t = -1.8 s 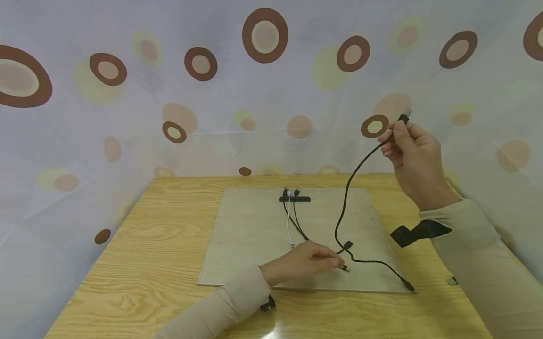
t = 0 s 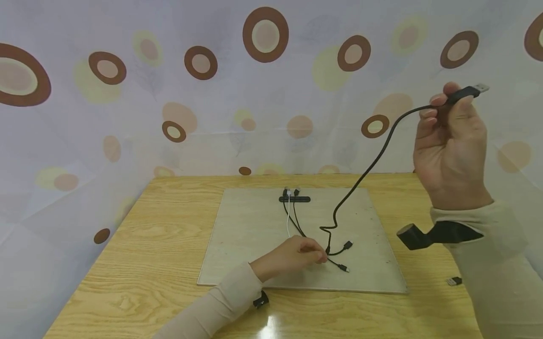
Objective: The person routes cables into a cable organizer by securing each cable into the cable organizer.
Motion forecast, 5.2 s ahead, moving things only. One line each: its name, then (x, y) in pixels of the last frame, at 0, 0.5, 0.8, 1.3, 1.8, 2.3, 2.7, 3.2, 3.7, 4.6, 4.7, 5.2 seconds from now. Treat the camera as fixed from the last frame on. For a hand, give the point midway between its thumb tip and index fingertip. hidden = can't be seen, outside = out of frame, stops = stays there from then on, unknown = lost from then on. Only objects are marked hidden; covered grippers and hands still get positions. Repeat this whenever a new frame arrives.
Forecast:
long black USB cable: (371, 168) (390, 181) (409, 224) (412, 228) (412, 228) (416, 230) (414, 230) (406, 234) (359, 228) (350, 239) (347, 239) (332, 242)
left hand: (330, 253) (323, 251) (322, 251) (324, 258) (333, 264) (330, 267) (326, 261) (315, 253) (299, 251) (277, 251) (275, 250) (262, 242)
right hand: (457, 94) (458, 106) (446, 118) (436, 125) (435, 127) (432, 129) (431, 132) (414, 142) (405, 148) (376, 154) (371, 155) (354, 159)

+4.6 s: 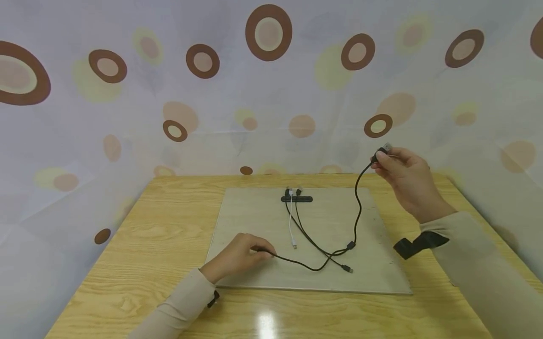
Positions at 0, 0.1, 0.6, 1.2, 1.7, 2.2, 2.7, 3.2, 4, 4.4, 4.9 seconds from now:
long black USB cable: (354, 240) (351, 240) (336, 243) (335, 257) (330, 264) stops
left hand: (280, 252) (277, 251) (264, 243) (259, 245) (261, 241) (264, 240) stops
right hand: (381, 154) (376, 155) (358, 159) (336, 172) (328, 181) (324, 183) (317, 185) (313, 186) (309, 188) stops

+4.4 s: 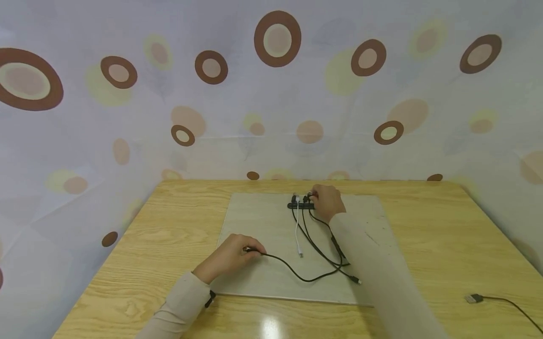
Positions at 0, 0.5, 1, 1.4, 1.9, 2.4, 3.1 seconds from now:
right hand: (315, 195) (315, 197) (315, 196) (317, 193) (312, 200) (312, 203) (321, 207)

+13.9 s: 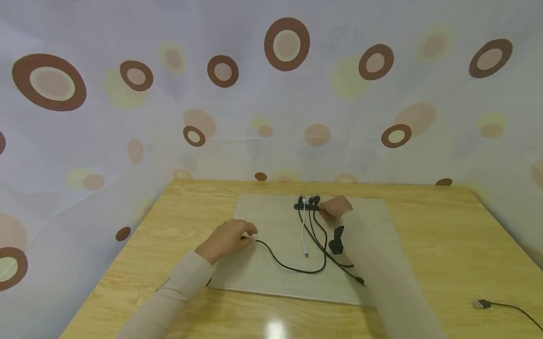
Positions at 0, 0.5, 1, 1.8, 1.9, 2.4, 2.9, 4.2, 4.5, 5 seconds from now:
short black USB cable: (521, 310) (521, 310) (521, 310) (521, 310) (521, 310) (521, 310) (521, 310) outside (541, 335) (521, 333)
left hand: (263, 236) (287, 241) (313, 253) (350, 285) (352, 289) (360, 301) (364, 301) (363, 302) (360, 298) (359, 297)
right hand: (324, 203) (328, 203) (361, 203) (457, 239) (464, 245) (484, 276) (483, 295) (489, 297) (484, 295) (475, 286)

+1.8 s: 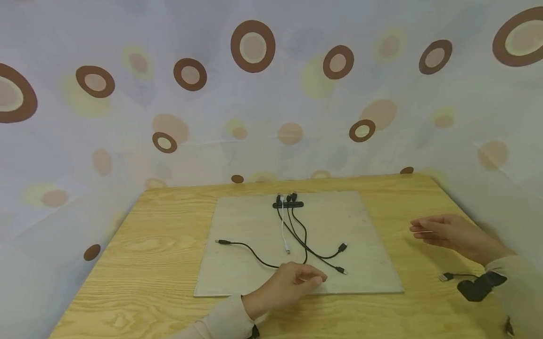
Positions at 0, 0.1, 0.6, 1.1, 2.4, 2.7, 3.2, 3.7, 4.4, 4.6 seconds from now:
short black USB cable: (472, 276) (472, 276) (472, 276) (472, 276) (487, 291) (483, 294) (468, 295) (440, 290) (396, 271) (386, 265)
left hand: (329, 275) (331, 278) (338, 288) (342, 288) (341, 289) (338, 286) stops
right hand: (419, 221) (425, 226) (443, 252) (444, 269) (449, 270) (444, 269) (437, 261) (420, 255) (391, 242) (383, 237)

